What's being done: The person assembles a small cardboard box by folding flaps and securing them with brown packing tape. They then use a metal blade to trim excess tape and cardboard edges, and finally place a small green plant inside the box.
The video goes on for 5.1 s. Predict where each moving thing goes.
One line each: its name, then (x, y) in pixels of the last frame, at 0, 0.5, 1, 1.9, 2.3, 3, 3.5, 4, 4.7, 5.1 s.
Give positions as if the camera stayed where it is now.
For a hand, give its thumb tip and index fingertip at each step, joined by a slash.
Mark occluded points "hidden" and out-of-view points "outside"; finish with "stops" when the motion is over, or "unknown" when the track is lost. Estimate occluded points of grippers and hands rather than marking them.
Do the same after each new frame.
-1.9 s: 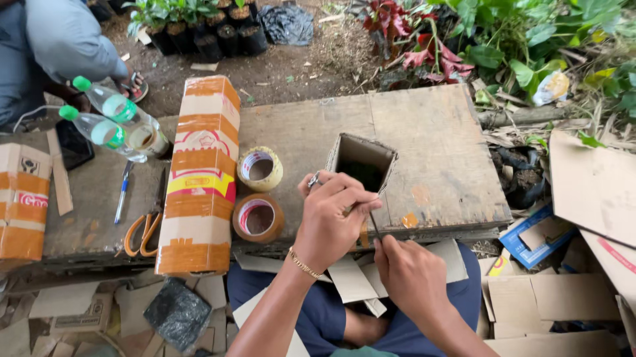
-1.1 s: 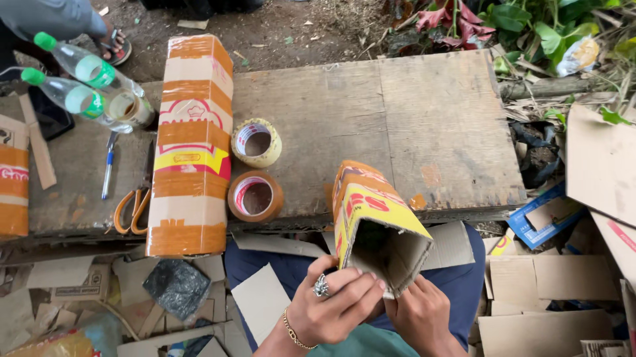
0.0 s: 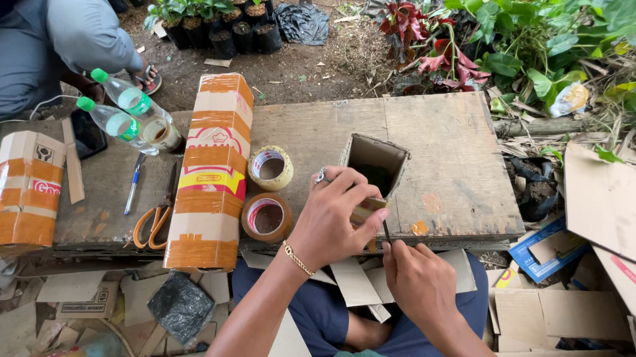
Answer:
flat dark metal blade: (386, 230) (387, 235) (389, 240) (438, 199) (421, 201) (378, 176) (374, 162) (387, 197) stops
left hand: (379, 214)/(374, 199) (391, 214)/(379, 205) (391, 217)/(377, 208) (372, 210)/(382, 200) (366, 208)/(370, 189) (358, 199)/(354, 171) (365, 201)/(356, 180) (364, 197)/(359, 183) stops
right hand: (385, 245)/(400, 265) (385, 230)/(395, 236) (395, 264)/(411, 276) (434, 226)/(440, 249) (422, 232)/(423, 248) (385, 208)/(399, 225) (385, 195)/(397, 210) (391, 228)/(405, 241) (397, 225)/(409, 244) (390, 225)/(402, 243)

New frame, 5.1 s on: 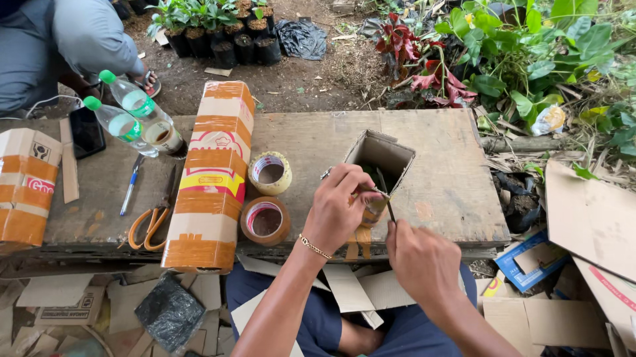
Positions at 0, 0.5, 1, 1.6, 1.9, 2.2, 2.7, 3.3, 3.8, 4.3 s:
open-ended taped cardboard box with yellow print: (378, 177) (380, 169) (382, 176) (386, 180) (382, 205) (374, 231) (382, 233) (389, 233) (384, 228) (384, 225)
flat dark metal blade: (386, 196) (380, 171) (392, 230) (392, 236) (389, 268) (390, 269) (392, 270) (410, 293) (408, 300) hidden
left hand: (371, 194)/(367, 185) (377, 195)/(369, 183) (389, 211)/(386, 190) (398, 211)/(395, 204) (390, 252)/(387, 241) (376, 284)/(383, 276) (390, 284)/(399, 276) (394, 290)/(403, 284) (391, 286)/(399, 280) (387, 287)/(399, 282)
right hand: (391, 225)/(402, 242) (389, 203)/(402, 218) (393, 242)/(406, 258) (394, 250)/(404, 268) (388, 278)/(399, 291) (389, 295)/(401, 308) (396, 286)/(403, 294) (400, 286)/(401, 273) (410, 287)/(403, 277) (388, 285)/(388, 274)

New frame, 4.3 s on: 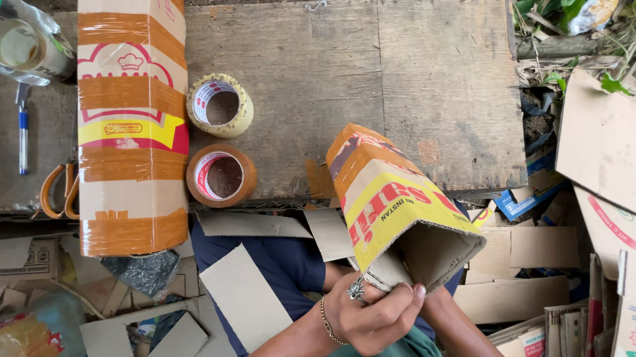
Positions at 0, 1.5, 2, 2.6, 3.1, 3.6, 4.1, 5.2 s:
open-ended taped cardboard box with yellow print: (397, 208) (408, 209) (366, 147) (367, 147) (364, 146) (366, 145) (369, 142) (370, 135)
flat dark metal blade: hidden hidden (424, 261) (440, 210) (392, 134) (391, 124) (387, 162) (383, 163)
left hand: (398, 293)/(417, 294) (408, 293)/(423, 293) (331, 164)/(338, 146) (354, 166)/(360, 149) (354, 169)/(361, 159) (355, 167)/(363, 158) (351, 160)/(364, 156) (358, 154)/(360, 150)
right hand: (388, 253)/(389, 240) (395, 267)/(399, 261) (404, 275)/(415, 295) (419, 247)/(411, 266) (383, 177)/(402, 190) (385, 168)/(406, 183) (384, 203)/(401, 216) (382, 203)/(398, 219)

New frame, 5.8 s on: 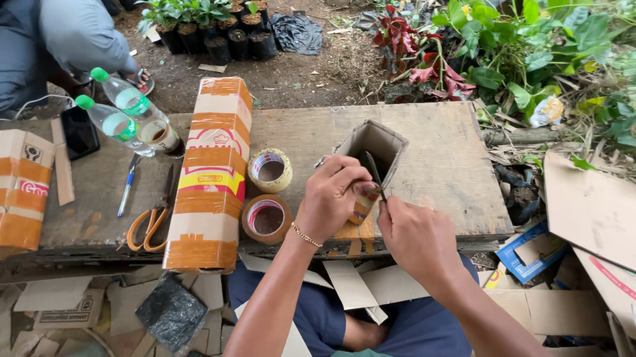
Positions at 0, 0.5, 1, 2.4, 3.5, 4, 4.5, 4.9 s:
flat dark metal blade: (376, 177) (370, 163) (369, 163) (378, 197) (434, 217) (415, 176) (390, 160) (389, 160)
left hand: (364, 182)/(362, 177) (362, 183)/(364, 177) (360, 182)/(363, 177) (361, 183)/(364, 177) (354, 176)/(372, 158) (363, 176)/(372, 161) (360, 173)/(366, 165) (362, 173)/(366, 165)
right hand: (383, 208)/(395, 219) (380, 197)/(392, 209) (377, 199)/(388, 210) (380, 214)/(390, 222) (427, 240)/(431, 255) (413, 205)/(416, 217) (391, 194)/(401, 201) (392, 192)/(401, 202)

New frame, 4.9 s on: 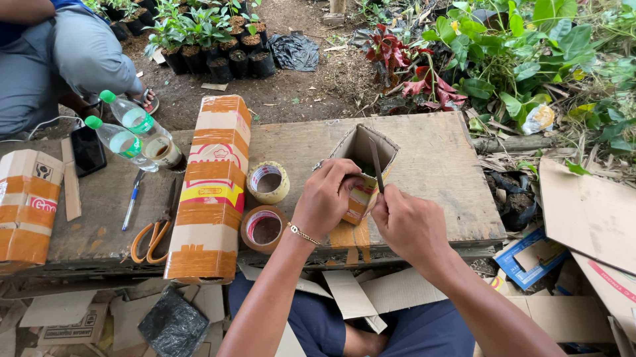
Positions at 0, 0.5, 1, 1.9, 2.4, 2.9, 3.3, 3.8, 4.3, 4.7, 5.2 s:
flat dark metal blade: (377, 167) (374, 158) (377, 169) (382, 187) (382, 197) (383, 208) (382, 206) (381, 210) (381, 209) (377, 186) (384, 217)
right hand: (380, 197)/(390, 206) (378, 187)/(389, 198) (388, 199)/(396, 210) (387, 214)/(397, 225) (386, 219)/(396, 226) (381, 228)/(393, 230) (380, 227)/(391, 231) (379, 230)/(389, 232) (380, 229)/(390, 230) (379, 207)/(389, 211) (387, 242)/(398, 247)

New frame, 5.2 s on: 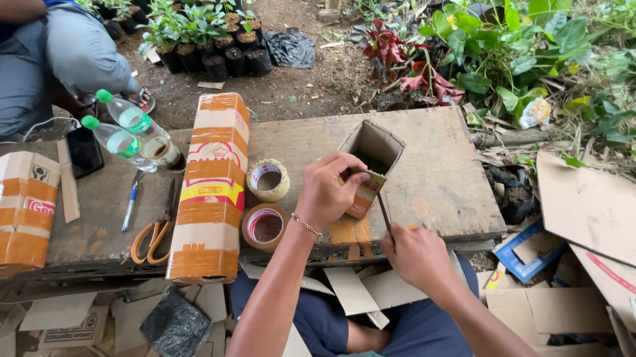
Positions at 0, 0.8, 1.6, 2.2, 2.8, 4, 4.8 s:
open-ended taped cardboard box with yellow print: (371, 166) (378, 228) (376, 206) (369, 168) (368, 166) (375, 169) (380, 175)
flat dark metal blade: (384, 212) (456, 233) (450, 247) (422, 196) hidden hidden (422, 198)
left hand: (364, 175)/(362, 169) (363, 275)/(367, 268) (362, 243)/(365, 237) (352, 183)/(363, 169) stops
right hand: (387, 237)/(398, 242) (437, 255)/(428, 262) (422, 258)/(422, 263) (409, 201)/(429, 187) (393, 185)/(391, 174) (391, 199)/(389, 184) (400, 211)/(390, 195)

